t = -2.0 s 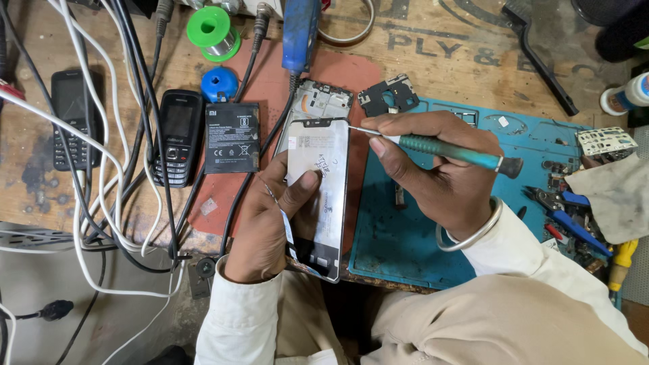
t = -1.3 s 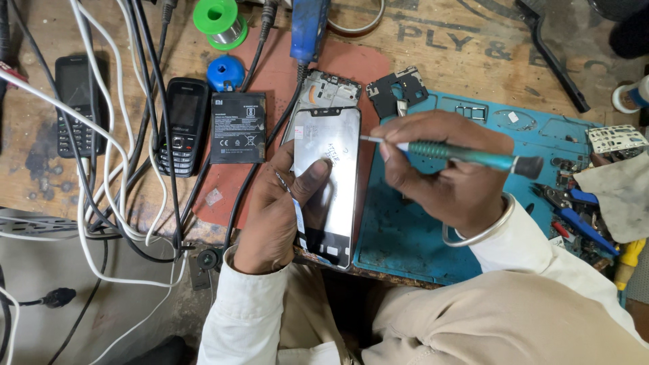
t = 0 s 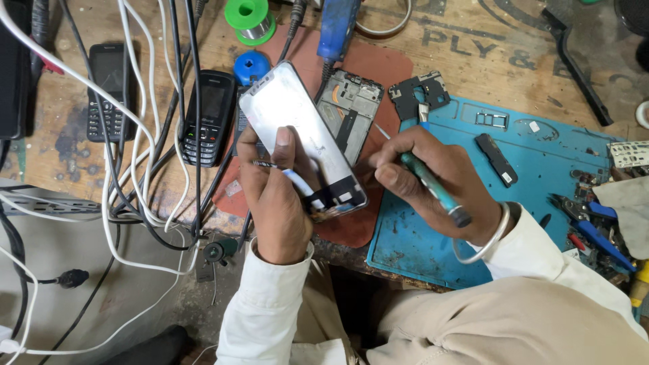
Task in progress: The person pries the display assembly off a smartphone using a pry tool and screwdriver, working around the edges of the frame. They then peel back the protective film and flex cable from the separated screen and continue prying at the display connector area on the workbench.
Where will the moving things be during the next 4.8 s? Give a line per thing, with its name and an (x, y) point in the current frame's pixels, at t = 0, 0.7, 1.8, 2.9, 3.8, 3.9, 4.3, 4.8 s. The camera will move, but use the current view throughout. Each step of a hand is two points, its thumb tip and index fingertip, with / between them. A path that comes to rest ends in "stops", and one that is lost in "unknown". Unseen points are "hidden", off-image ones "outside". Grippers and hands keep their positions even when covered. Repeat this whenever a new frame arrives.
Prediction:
phone display assembly: (302, 142) (340, 169) (338, 166) (343, 178) (347, 177) (347, 177) (349, 178) (353, 183)
green precision screwdriver: (428, 179) (444, 169) (476, 107) (402, 154) (403, 156) (408, 145) (397, 155) (371, 173)
left hand: (282, 131)/(274, 112) (327, 188)/(329, 167) (328, 175)/(326, 154) (337, 176)/(339, 157) (339, 178)/(340, 159) (338, 177)/(341, 160) (340, 181)/(342, 162) (335, 184)/(347, 169)
right hand: (382, 179)/(388, 161) (393, 154)/(427, 142) (423, 124)/(444, 109) (379, 163)/(393, 145) (424, 158)/(424, 144) (420, 142)/(430, 124) (413, 158)/(418, 146) (392, 185)/(394, 160)

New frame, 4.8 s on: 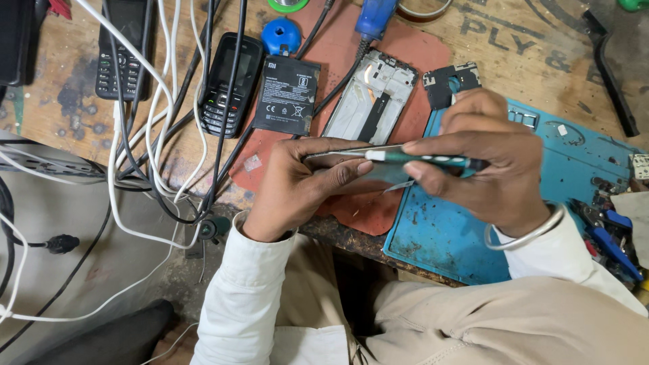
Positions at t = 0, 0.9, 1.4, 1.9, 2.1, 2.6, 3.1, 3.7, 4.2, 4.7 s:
green precision screwdriver: (416, 158) (429, 153) (407, 159) (510, 92) (507, 80) stops
blue-handled double-ended brush: (453, 156) (453, 156) (453, 156) (453, 156) (453, 156) (541, 105) (534, 106) (465, 150) (467, 146) (476, 143)
left hand: (355, 169)/(367, 155) (356, 169)/(365, 154) (355, 171)/(364, 153) (354, 172)/(356, 154) (352, 172)/(357, 154) (349, 169)/(354, 148) (352, 167)/(361, 147) (355, 171)/(361, 151) (355, 172)/(362, 153) (370, 181)/(358, 165)
right hand: (413, 176)/(419, 150) (422, 164)/(429, 136) (407, 180)/(412, 154) (491, 101)/(509, 87) (448, 158)/(465, 156) (497, 113)/(491, 112) (474, 108)/(480, 106) (421, 167)/(423, 149) (415, 157)/(421, 145) (426, 152)/(433, 135)

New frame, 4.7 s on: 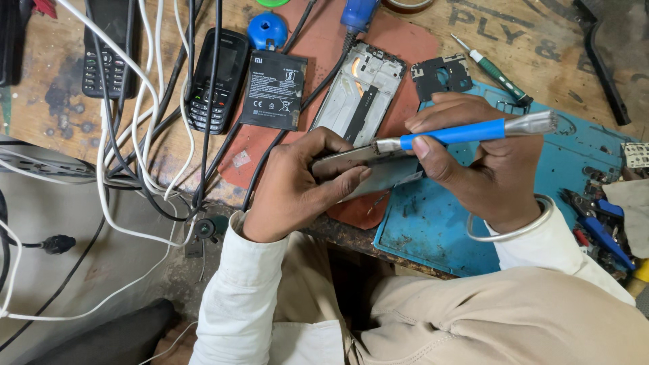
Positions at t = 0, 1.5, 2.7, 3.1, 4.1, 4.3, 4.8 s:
phone display assembly: (375, 169) (380, 165) (397, 171) (403, 167) (408, 162) stops
green precision screwdriver: (493, 71) (493, 71) (493, 71) (493, 71) (493, 71) (493, 71) (530, 97)
blue-handled double-ended brush: (461, 134) (460, 157) (444, 160) (467, 154) (428, 93) (419, 95) (419, 95)
left hand: (362, 175)/(350, 160) (352, 172)/(360, 143) (386, 166)/(394, 149) (383, 170)/(393, 153) (383, 169)/(389, 148) (384, 170)/(389, 153) (382, 172)/(386, 156)
right hand: (415, 144)/(422, 128) (416, 158)/(429, 141) (406, 165)/(411, 145) (417, 157)/(420, 139) (461, 116)/(445, 103) (502, 89)/(521, 72) (579, 77)/(565, 63)

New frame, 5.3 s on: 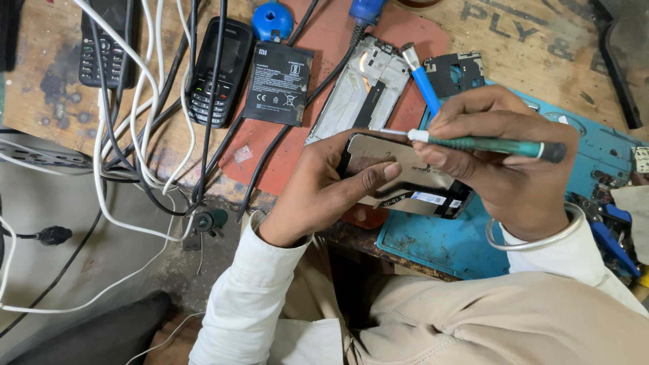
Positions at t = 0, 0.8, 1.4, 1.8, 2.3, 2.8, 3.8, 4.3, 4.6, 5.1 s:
phone display assembly: (408, 177) (389, 199) (384, 201) (371, 202) (367, 212) stops
green precision screwdriver: (475, 144) (519, 145) (506, 149) (516, 120) (513, 120) (511, 119) (499, 121) (502, 115) (492, 112) (490, 110)
left hand: (391, 172)/(395, 154) (391, 175)/(400, 135) (388, 180)/(395, 139) (384, 177)/(388, 139) (382, 179)/(400, 156) (380, 178)/(399, 151) (384, 178)/(401, 158) (383, 177)/(400, 149) stops
right hand: (435, 154)/(441, 133) (446, 150)/(447, 134) (434, 154)/(441, 136) (451, 138)/(468, 117) (434, 142)/(464, 128) (436, 137)/(468, 116) (428, 140)/(456, 120) (431, 137)/(461, 117) (427, 132)/(454, 116) (425, 129)/(451, 116)

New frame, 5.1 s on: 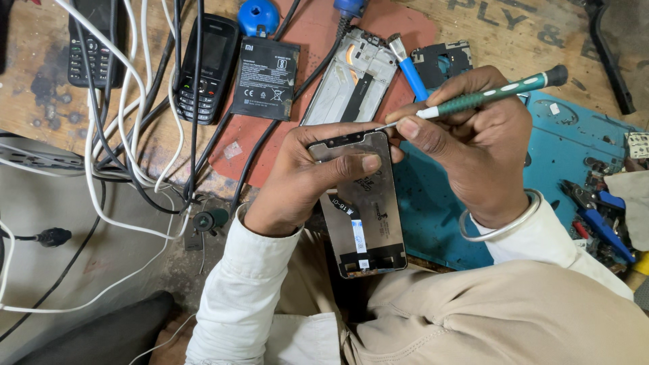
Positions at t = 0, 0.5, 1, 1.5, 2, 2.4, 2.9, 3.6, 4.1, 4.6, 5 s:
phone display assembly: (360, 203) (360, 206) (360, 207) (360, 206) (360, 207) (363, 208) (365, 210) (366, 211) (367, 210) (372, 195) (279, 162)
green precision screwdriver: (477, 98) (479, 99) (483, 98) (487, 97) (492, 102) (475, 114) (457, 131) (461, 126) (466, 126) (499, 113) (403, 177)
silver phone chassis frame: (350, 83) (350, 83) (350, 83) (350, 83) (350, 83) (350, 83) (350, 83) (350, 83) (350, 83) (350, 83) (349, 98)
left hand: (372, 167)/(388, 140) (377, 168)/(394, 144) (376, 170)/(389, 143) (374, 168)/(389, 136) (374, 170)/(390, 141) (378, 173)/(387, 144) (380, 177)/(390, 148) (382, 179)/(390, 150) (382, 177)/(391, 148) (378, 168)/(358, 152) (283, 108)/(264, 89)
right hand: (415, 121)/(440, 106) (414, 121)/(442, 107) (417, 125)/(443, 108) (421, 121)/(448, 106) (420, 123)/(449, 101) (412, 139)/(435, 115) (396, 149)/(416, 138) (399, 147)/(418, 136) (398, 144)/(420, 136) (430, 108)/(455, 98) (365, 191)/(363, 162)

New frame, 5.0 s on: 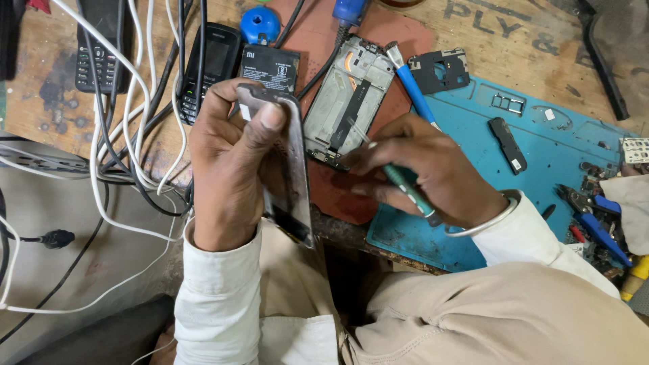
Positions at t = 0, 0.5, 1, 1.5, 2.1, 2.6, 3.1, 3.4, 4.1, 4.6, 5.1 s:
phone display assembly: (279, 165) (301, 178) (297, 175) (281, 161) (264, 167) (254, 169) (259, 167) (261, 166) (276, 167) stops
green precision screwdriver: (401, 180) (407, 146) (430, 109) (387, 160) (375, 160) (368, 163) (371, 161) (373, 164) (384, 157) stops
silver phone chassis frame: (348, 103) (369, 54) stops
left hand: (282, 113)/(265, 95) (366, 210)/(366, 148) (345, 203)/(332, 155) (328, 181)/(309, 139) (354, 260)/(316, 187) (296, 220)/(296, 184) (296, 214)/(292, 189) (294, 213)/(304, 187) (304, 222)/(328, 181) (309, 213)/(332, 180) (310, 212)/(333, 179)
right hand: (364, 194)/(361, 166) (422, 140)/(392, 117) (422, 111)/(410, 98) (369, 167)/(366, 149) (361, 166)/(359, 156) (357, 168)/(353, 158) (359, 167)/(356, 155) (363, 169)/(359, 158) (372, 161)/(369, 148) (374, 164)/(371, 152) (373, 163)/(373, 155)

